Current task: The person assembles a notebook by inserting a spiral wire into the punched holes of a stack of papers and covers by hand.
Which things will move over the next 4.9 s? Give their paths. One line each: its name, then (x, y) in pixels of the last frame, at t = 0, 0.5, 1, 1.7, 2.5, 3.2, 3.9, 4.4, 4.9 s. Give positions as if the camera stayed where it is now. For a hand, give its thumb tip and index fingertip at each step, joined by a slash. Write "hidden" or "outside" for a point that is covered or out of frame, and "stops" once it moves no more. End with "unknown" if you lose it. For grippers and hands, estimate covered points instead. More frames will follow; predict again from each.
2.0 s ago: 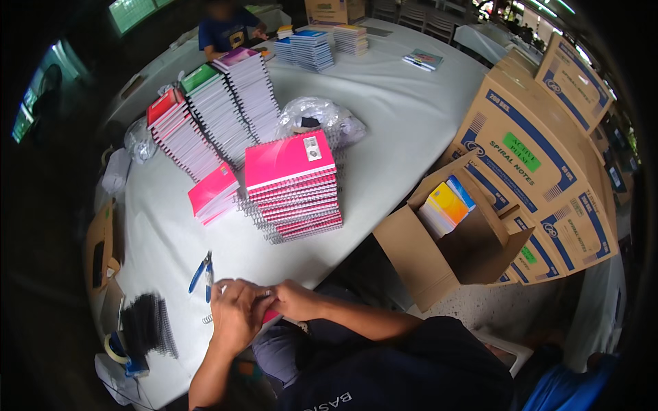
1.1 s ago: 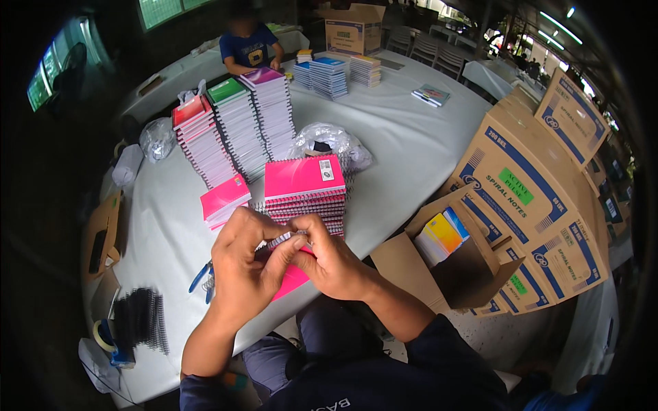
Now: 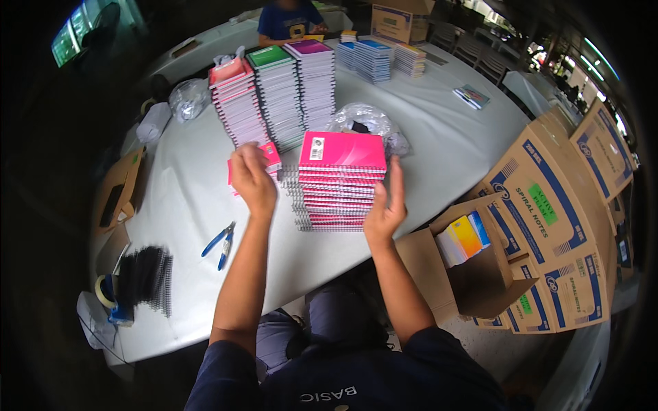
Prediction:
pink notebook: (262, 161) (284, 240) (278, 268) (280, 265) (275, 282) (268, 303) (264, 309) (257, 302) (250, 290)
black spiral wire: hidden hidden (173, 283) (235, 271) (225, 268) (216, 285) (223, 298) (230, 292) (229, 286)
left hand: (255, 148)/(260, 146) (270, 265)/(271, 264) (182, 277)/(173, 277) (235, 270)/(236, 279) (284, 325)/(258, 284) (284, 342)/(252, 307) (291, 353)/(265, 321) (296, 331)/(259, 288) (269, 296)/(268, 283)
right hand: (382, 183)/(394, 161) (273, 285)/(276, 247) (283, 273)/(274, 265) (287, 268)/(277, 259) (286, 283)/(273, 272) (272, 296)/(258, 290) (273, 309)/(258, 300) (263, 311)/(251, 295) (260, 297)/(258, 290)

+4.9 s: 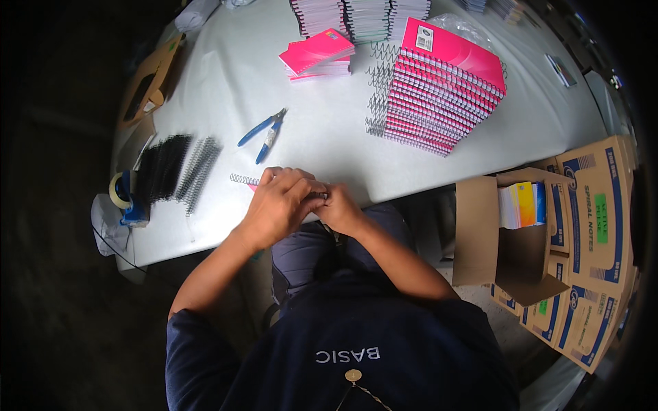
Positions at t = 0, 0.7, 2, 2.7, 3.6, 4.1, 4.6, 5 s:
pink notebook: (293, 192) (302, 194) (454, 49) stops
pink notebook: hidden hidden hidden (324, 43) (370, 136) (324, 187) (312, 178) (313, 181)
black spiral wire: (269, 185) (271, 189) (467, 35) stops
left hand: (316, 205)/(319, 189) (316, 199)/(317, 189) (397, 22)/(386, 36) (308, 45)/(304, 29) (326, 163)/(308, 139) (301, 197)/(305, 175) (292, 186)/(284, 167) (215, 169)/(206, 162)
right hand: (303, 203)/(302, 194) (303, 203)/(302, 195) (483, 75)/(490, 75) (492, 114)/(506, 109) (381, 164)/(379, 145) (331, 190)/(329, 181) (316, 187)/(315, 168) (324, 182)/(314, 171)

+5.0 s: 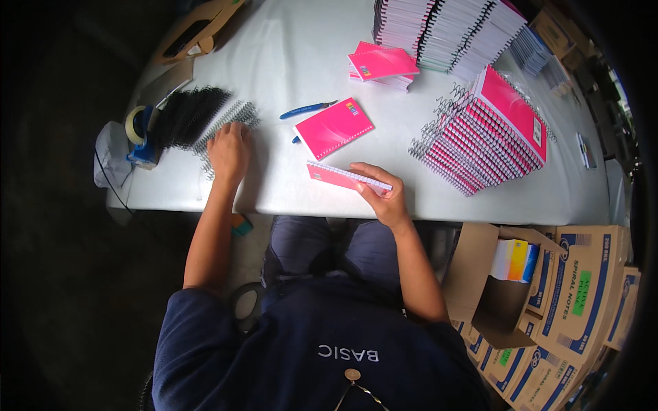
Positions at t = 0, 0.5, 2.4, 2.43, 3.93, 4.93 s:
pink notebook: (347, 179) (350, 176) (347, 172) (347, 172) (344, 174) (347, 205)
black spiral wire: (232, 128) (236, 130) (303, 151) (303, 151) (301, 139) (301, 164)
left hand: (245, 134)/(238, 124) (247, 129)/(237, 129) (303, 150)/(296, 166) (302, 148)/(296, 166) (308, 152)/(314, 139) (336, 245)/(330, 182)
right hand: (357, 183)/(351, 169) (362, 183)/(355, 170) (359, 179)/(352, 164) (358, 180)/(352, 164) (356, 183)/(351, 166) (352, 210)/(346, 193)

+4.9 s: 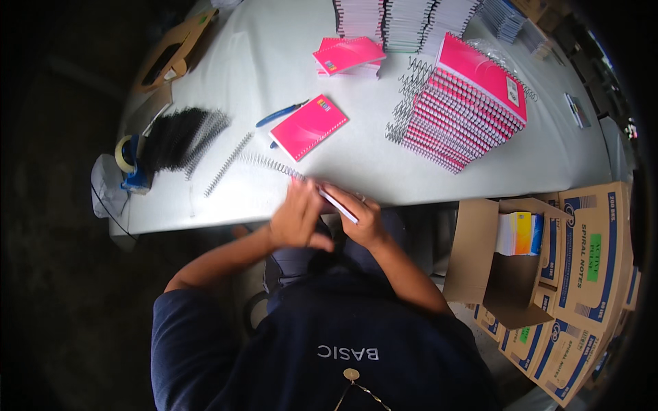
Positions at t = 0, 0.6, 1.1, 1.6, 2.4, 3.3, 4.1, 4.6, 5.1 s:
pink notebook: (329, 200) (329, 209) (322, 206) (313, 188) (315, 185) (338, 194) (486, 71) stops
black spiral wire: (497, 61) (497, 61) (497, 61) (497, 61) (497, 61) (497, 61) (477, 85) stops
black spiral wire: (280, 167) (285, 170) (285, 179) (282, 170) (291, 172) (323, 180) (499, 62) stops
left hand: (328, 242)/(310, 181) (337, 253)/(330, 191) (335, 255)/(329, 194) (339, 199)/(330, 180) (331, 201)/(344, 184) (356, 193)/(355, 176) (424, 31)/(425, 55) (425, 36)/(421, 64) (310, 115)/(311, 88)
right hand: (337, 205)/(325, 189) (328, 213)/(322, 194) (320, 212)/(316, 187) (318, 204)/(319, 202) (326, 198)/(317, 183) (342, 201)/(343, 176) (517, 110)/(526, 98) (510, 113)/(525, 107) (383, 203)/(373, 193)

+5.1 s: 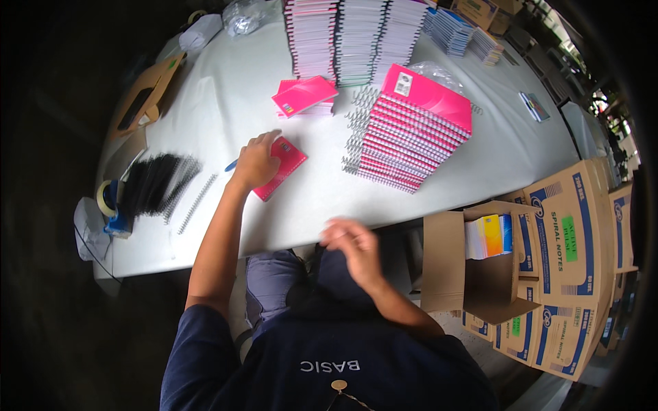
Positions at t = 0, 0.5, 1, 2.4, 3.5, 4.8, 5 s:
pink notebook: (278, 167) (295, 178) (297, 205) (300, 211) (288, 243) (287, 218) (285, 214)
black spiral wire: (197, 203) (197, 203) (197, 203) (250, 199) (233, 207) (265, 207) (268, 207)
left hand: (273, 157)/(272, 130) (283, 171)/(280, 156) (277, 215)/(275, 189) (261, 207)/(257, 190) (284, 273)/(254, 225) (310, 237)/(316, 217) (308, 228)/(312, 214)
right hand: (345, 230)/(335, 223) (315, 215)/(310, 198) (304, 213)/(299, 200) (311, 215)/(303, 203) (293, 244)/(280, 233) (293, 230)/(286, 214) (295, 226)/(289, 218)

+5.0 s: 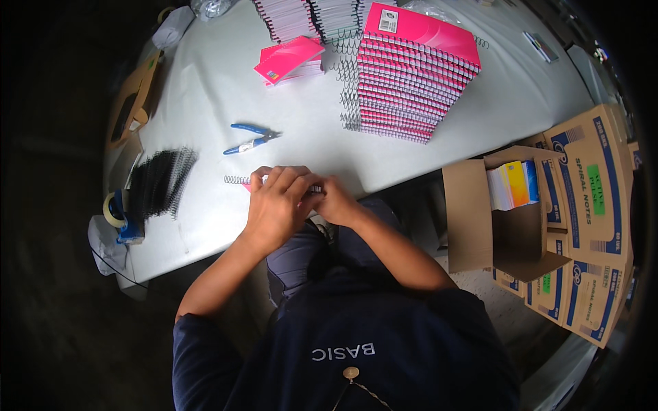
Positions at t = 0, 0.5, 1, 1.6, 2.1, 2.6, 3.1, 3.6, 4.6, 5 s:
pink notebook: (288, 187) (287, 188) (475, 43) (424, 25) (421, 30) stops
pink notebook: (289, 59) (289, 59) (289, 59) (289, 59) (293, 49) (293, 178) (293, 179) (294, 177) (294, 175) (293, 181)
black spiral wire: (267, 183) (266, 186) (507, 16) (438, 11) (433, 13) stops
black spiral wire: hidden hidden hidden hidden hidden hidden (176, 176) (189, 175) (231, 206) (222, 188)
left hand: (315, 198)/(316, 182) (312, 198)/(312, 187) (400, 45)/outside (369, 10)/(354, 12) (282, 54)/(278, 44) (266, 214)/(253, 175) (195, 179)/(186, 172) (197, 171)/(188, 174) (241, 167)/(247, 188) (261, 188)/(252, 159)
right hand: (303, 197)/(296, 190) (301, 199)/(296, 193) (514, 97)/(511, 68) (475, 49)/(469, 39) (447, 94)/(475, 72) (313, 169)/(300, 163) (308, 180)/(298, 169) (308, 177)/(299, 167) (307, 176)/(297, 166) (306, 184)/(295, 171)

